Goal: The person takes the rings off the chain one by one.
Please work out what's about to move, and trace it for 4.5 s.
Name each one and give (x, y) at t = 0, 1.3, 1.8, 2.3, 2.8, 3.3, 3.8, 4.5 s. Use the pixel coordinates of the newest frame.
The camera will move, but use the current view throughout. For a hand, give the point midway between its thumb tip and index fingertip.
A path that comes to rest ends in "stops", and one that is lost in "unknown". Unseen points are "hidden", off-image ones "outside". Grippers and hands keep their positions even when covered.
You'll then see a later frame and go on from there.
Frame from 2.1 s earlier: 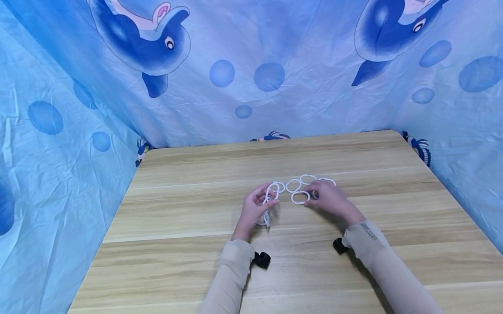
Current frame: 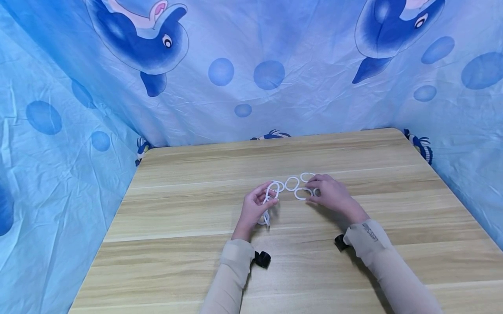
white oval plastic ring: (272, 192) (277, 195) (279, 194) (281, 191) (284, 188) (287, 186) stops
white oval plastic ring: hidden hidden hidden (273, 203) (274, 198) (273, 194) stops
right hand: (302, 194) (279, 190) (280, 190) (283, 188) (287, 185) (290, 183) stops

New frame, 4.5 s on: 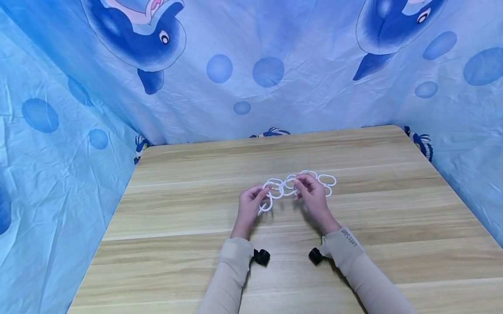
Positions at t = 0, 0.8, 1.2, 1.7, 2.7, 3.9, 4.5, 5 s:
white oval plastic ring: (289, 187) (288, 190) (285, 194) stops
right hand: (290, 181) (287, 185) (284, 188) (281, 190) (280, 192) (284, 187) (283, 189) (281, 192)

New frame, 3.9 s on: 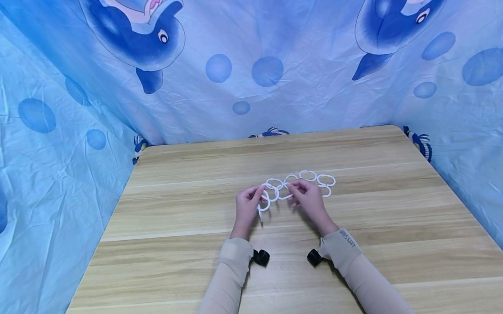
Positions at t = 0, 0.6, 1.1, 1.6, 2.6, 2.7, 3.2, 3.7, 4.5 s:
right hand: (284, 187) (282, 189) (280, 192) (280, 195) (283, 199) (283, 198) (279, 194) (275, 191) (275, 191)

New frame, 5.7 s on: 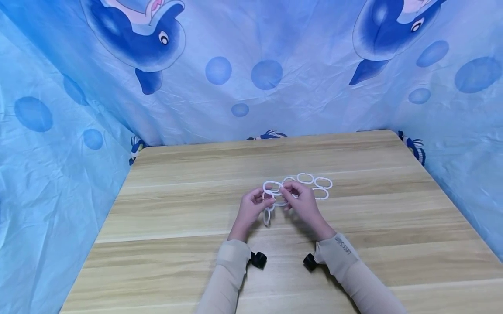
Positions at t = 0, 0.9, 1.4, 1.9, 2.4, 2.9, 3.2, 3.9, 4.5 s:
white oval plastic ring: (273, 188) (272, 188) (272, 188) (273, 188) (278, 185) (282, 184) (283, 184) (282, 185) (282, 189)
left hand: (269, 195) (269, 197) (271, 198) (271, 198) (270, 197) (265, 194) (261, 191) (255, 189) (256, 190)
right hand: (276, 191) (275, 192) (275, 191) (276, 190) (281, 186) stops

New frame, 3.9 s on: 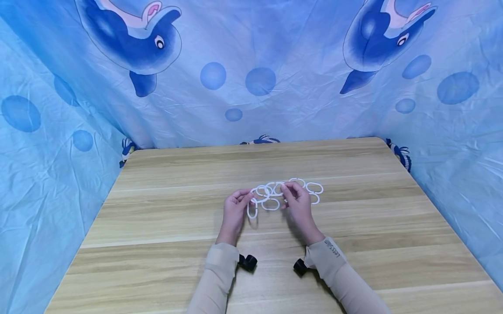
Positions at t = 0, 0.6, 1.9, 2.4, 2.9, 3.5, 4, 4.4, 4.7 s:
chain of white plastic rings: (258, 201) (258, 202) (261, 206) stops
white oval plastic ring: (275, 189) (275, 193) (276, 199) (275, 200) stops
left hand: (248, 193) (249, 194) (254, 198) (255, 200) stops
right hand: (277, 188) (277, 188) (273, 192) (271, 194) (269, 196) stops

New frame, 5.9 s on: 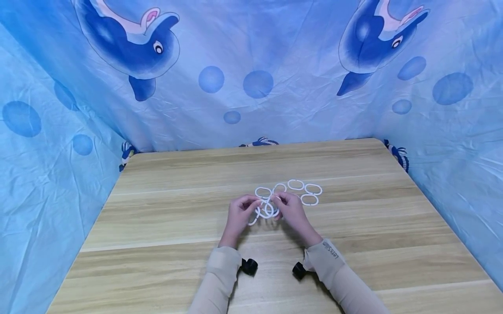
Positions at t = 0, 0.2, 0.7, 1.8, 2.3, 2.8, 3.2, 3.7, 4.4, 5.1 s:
white oval plastic ring: (272, 205) (272, 205) (273, 204) (278, 199) (280, 195) (284, 194) (289, 194) (297, 192) (311, 190) (327, 191)
right hand: (266, 200) (267, 199) (267, 199) (275, 193) (279, 191) (285, 190) (290, 191) (299, 189) (313, 188) (329, 189)

